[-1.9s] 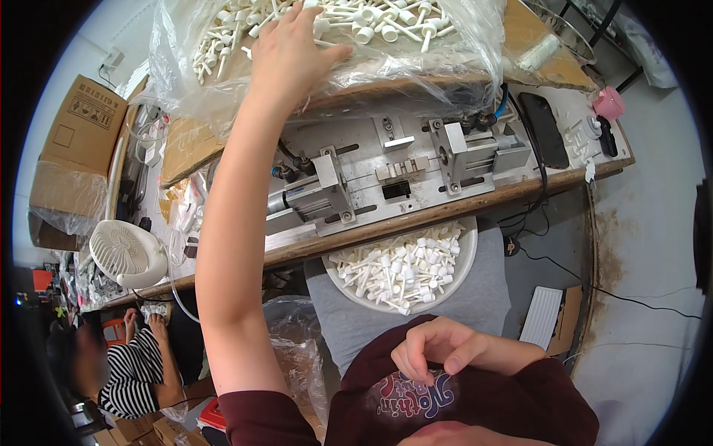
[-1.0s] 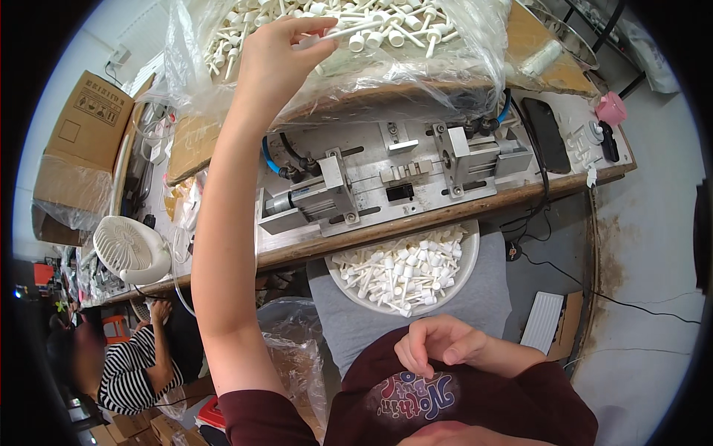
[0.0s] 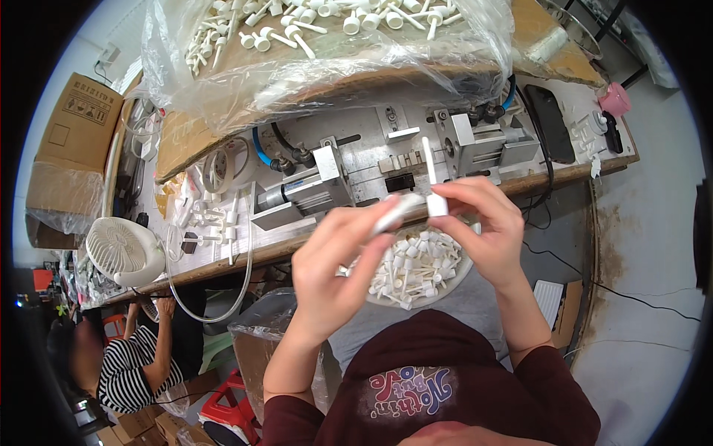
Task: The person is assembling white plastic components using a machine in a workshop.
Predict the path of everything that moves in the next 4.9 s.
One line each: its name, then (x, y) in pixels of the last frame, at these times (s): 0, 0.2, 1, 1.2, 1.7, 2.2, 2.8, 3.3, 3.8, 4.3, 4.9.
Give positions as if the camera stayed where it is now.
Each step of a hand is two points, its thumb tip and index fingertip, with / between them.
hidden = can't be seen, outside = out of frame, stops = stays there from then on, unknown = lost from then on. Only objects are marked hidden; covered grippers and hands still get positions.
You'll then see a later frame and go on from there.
white plastic applicator cap: (433, 184) (409, 184) (395, 163) (396, 163) (401, 184) hidden hidden hidden hidden hidden hidden
white plastic applicator cap: (390, 219) (369, 215) (348, 229) (350, 228) (396, 215) (397, 164) (398, 201) hidden hidden hidden hidden
white plastic applicator cap: (398, 211) (325, 209) (309, 220) (313, 221) (346, 221) (343, 212) (378, 201) (396, 164) (395, 162) (421, 212) hidden
left hand: (385, 237)/(392, 201) (337, 228)/(346, 200) (313, 227)/(329, 215) (318, 225)/(333, 212) (358, 226)/(370, 212) (370, 240)/(336, 178) (386, 234)/(379, 207) (408, 206)/(407, 187) (406, 205)/(403, 188) (435, 230)/(426, 188) (430, 158)/(414, 118)
right hand: (435, 224)/(434, 187) (420, 215)/(415, 195) (420, 211)/(404, 189) (417, 210)/(404, 188) (396, 254)/(399, 225) (421, 213)/(415, 197) (382, 34)/outside (354, 34)/(359, 19) (386, 19)/(380, 4) (416, 2)/outside (468, 7)/outside

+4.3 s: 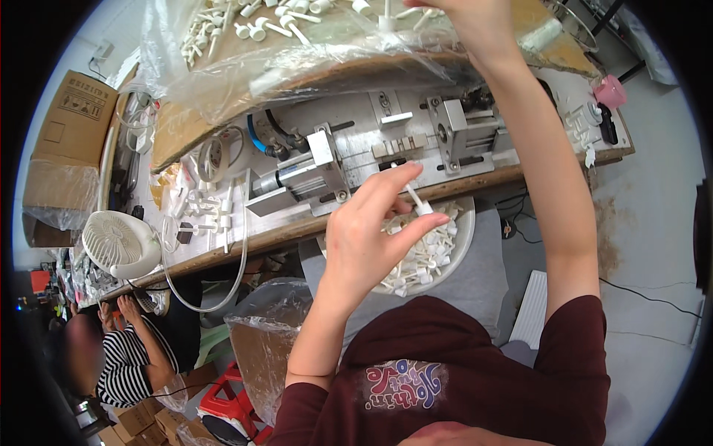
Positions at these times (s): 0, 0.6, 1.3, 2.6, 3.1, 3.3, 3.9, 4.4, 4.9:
white plastic applicator cap: hidden hidden (392, 212) (392, 167) hidden hidden hidden hidden hidden
white plastic applicator cap: hidden hidden (383, 219) (355, 239) (394, 228) (411, 223) (392, 159) (390, 156) (408, 207)
white plastic applicator cap: hidden outside (385, 185) (321, 229) (385, 206) (389, 201) (320, 195) (351, 196) (384, 231)
white plastic applicator cap: hidden hidden (366, 195) (314, 239) (372, 224) (373, 220) (305, 221) (304, 244) (324, 232)
left hand: (428, 215)/(419, 172) (421, 140)/(406, 103) (355, 188)/(393, 166) (329, 227)/(344, 225) (390, 224)/(383, 190) (384, 219)/(382, 183) (326, 212)/(336, 188) (338, 213)/(339, 190) (380, 242)/(371, 221)
right hand: outside outside (418, 243)/(396, 216) (398, 216)/(404, 198) (395, 213)/(386, 213) (420, 222)/(400, 210) (413, 197)/(400, 182) (407, 191)/(400, 177) (429, 236)/(414, 201)

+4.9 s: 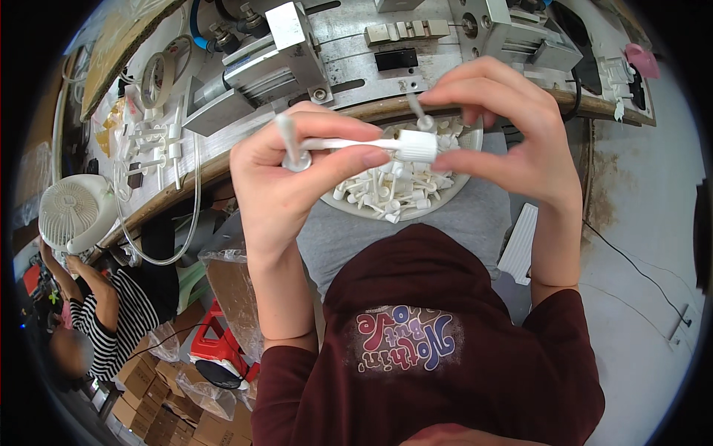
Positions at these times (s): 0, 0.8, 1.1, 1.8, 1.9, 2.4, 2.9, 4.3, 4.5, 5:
white plastic applicator cap: (384, 145) (406, 61) (394, 43) (409, 52) (438, 59) (473, 135) (458, 160) hidden hidden hidden
white plastic applicator cap: (292, 147) (313, 81) (337, 100) (381, 74) (392, 60) (393, 34) (407, 96) hidden hidden hidden
bunch of white plastic applicator caps: hidden hidden hidden hidden hidden hidden hidden (310, 202) (307, 183) (305, 165)
left hand: (378, 160)/(366, 129) (327, 129)/(293, 57) (364, 152)/(329, 90) (382, 116)/(387, 81) (395, 107)/(398, 76) (403, 93)/(404, 69) (412, 139)/(411, 109) (332, 187)/(339, 187) (334, 173)/(329, 168) (325, 163)/(320, 153)
right hand: (447, 157)/(432, 104) (422, 100)/(416, 76) (417, 95)/(416, 86) (421, 93)/(423, 74) (438, 101)/(445, 75) (467, 162)/(479, 151) (451, 186)/(461, 173) (438, 194)/(439, 187) (443, 196)/(444, 190) (440, 200)/(442, 195)

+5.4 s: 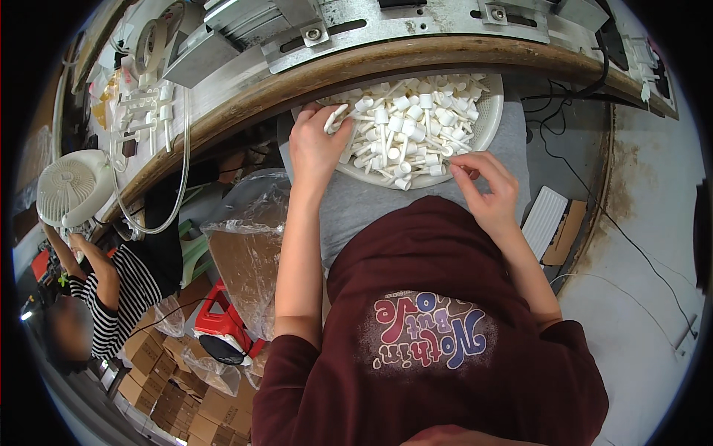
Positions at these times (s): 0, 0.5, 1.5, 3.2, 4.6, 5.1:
bunch of white plastic applicator caps: (335, 118) (345, 108) (297, 138) (401, 208) (393, 236) (396, 233)
white plastic applicator cap: hidden hidden (319, 123) (441, 197) (445, 199) (448, 199)
left hand: (345, 120)/(340, 106) (350, 119)/(347, 110) (332, 125)/(330, 115) (435, 217)/(436, 221) (427, 224)/(427, 247) (431, 222)/(427, 242)
right hand: (456, 168)/(456, 162) (450, 173)/(449, 167) (470, 150)/(471, 143) (471, 180)/(464, 171) (484, 157)/(460, 164) (486, 157)/(464, 162)

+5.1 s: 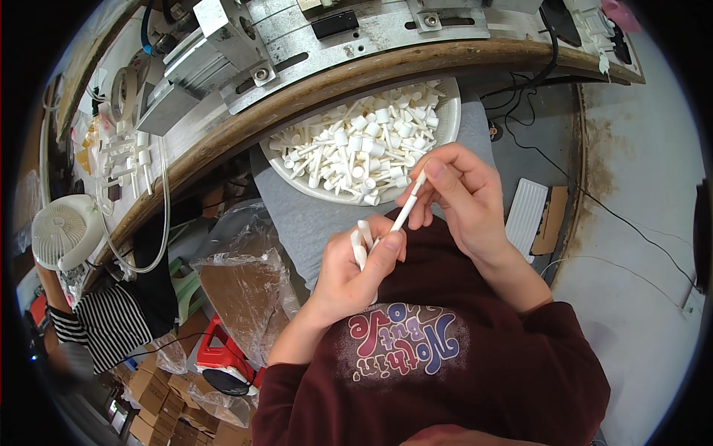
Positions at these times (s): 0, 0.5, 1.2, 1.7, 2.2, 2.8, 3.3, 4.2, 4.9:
bunch of white plastic applicator caps: (362, 248) (355, 249) (353, 224) (345, 204) hidden hidden hidden hidden hidden
white plastic applicator cap: (405, 209) (399, 212) (435, 178) (444, 173) (434, 173) (328, 39) (332, 9) (383, 108) hidden
left hand: (393, 233)/(394, 252) (385, 235)/(390, 254) (367, 194)/(395, 183) (348, 173)/(361, 157) (375, 189)/(357, 143) (352, 83)/(337, 47) (358, 61)/(349, 33) (387, 147)/(385, 111) (373, 173)/(358, 123)
right hand: (436, 163)/(417, 171) (418, 183)/(401, 185) (473, 139)/(451, 144) (480, 139)/(458, 142) (471, 141)/(453, 145) (430, 146)/(414, 142) (426, 152)/(413, 149) (428, 181)/(430, 169) (364, 175)/(385, 117)

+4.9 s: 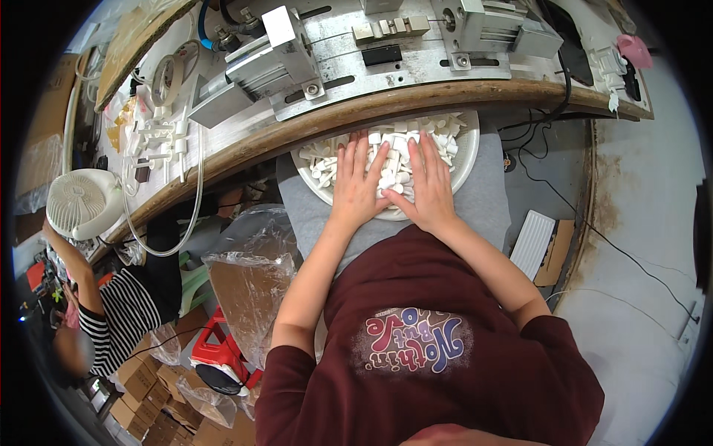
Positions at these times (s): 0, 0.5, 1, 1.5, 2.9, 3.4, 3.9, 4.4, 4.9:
round white basket of plastic parts: (388, 163) (388, 163) (392, 167) (384, 161) (352, 177) (274, 235) (225, 292) (212, 340) (269, 358)
left hand: (394, 192)/(385, 143) (395, 196)/(369, 139) (313, 196)/(303, 197) (351, 197)/(336, 191) (329, 201)/(312, 200) (268, 250)/(259, 247) (232, 285)/(229, 280) (237, 352)/(233, 344) (293, 391)/(293, 386)
right hand: (386, 193)/(411, 141) (396, 178)/(426, 128) (469, 110)/(468, 105) (452, 90)/(459, 76) (447, 109)/(445, 104) (368, 143)/(371, 144) (338, 187)/(336, 179) (294, 256)/(292, 241) (283, 315)/(288, 307)

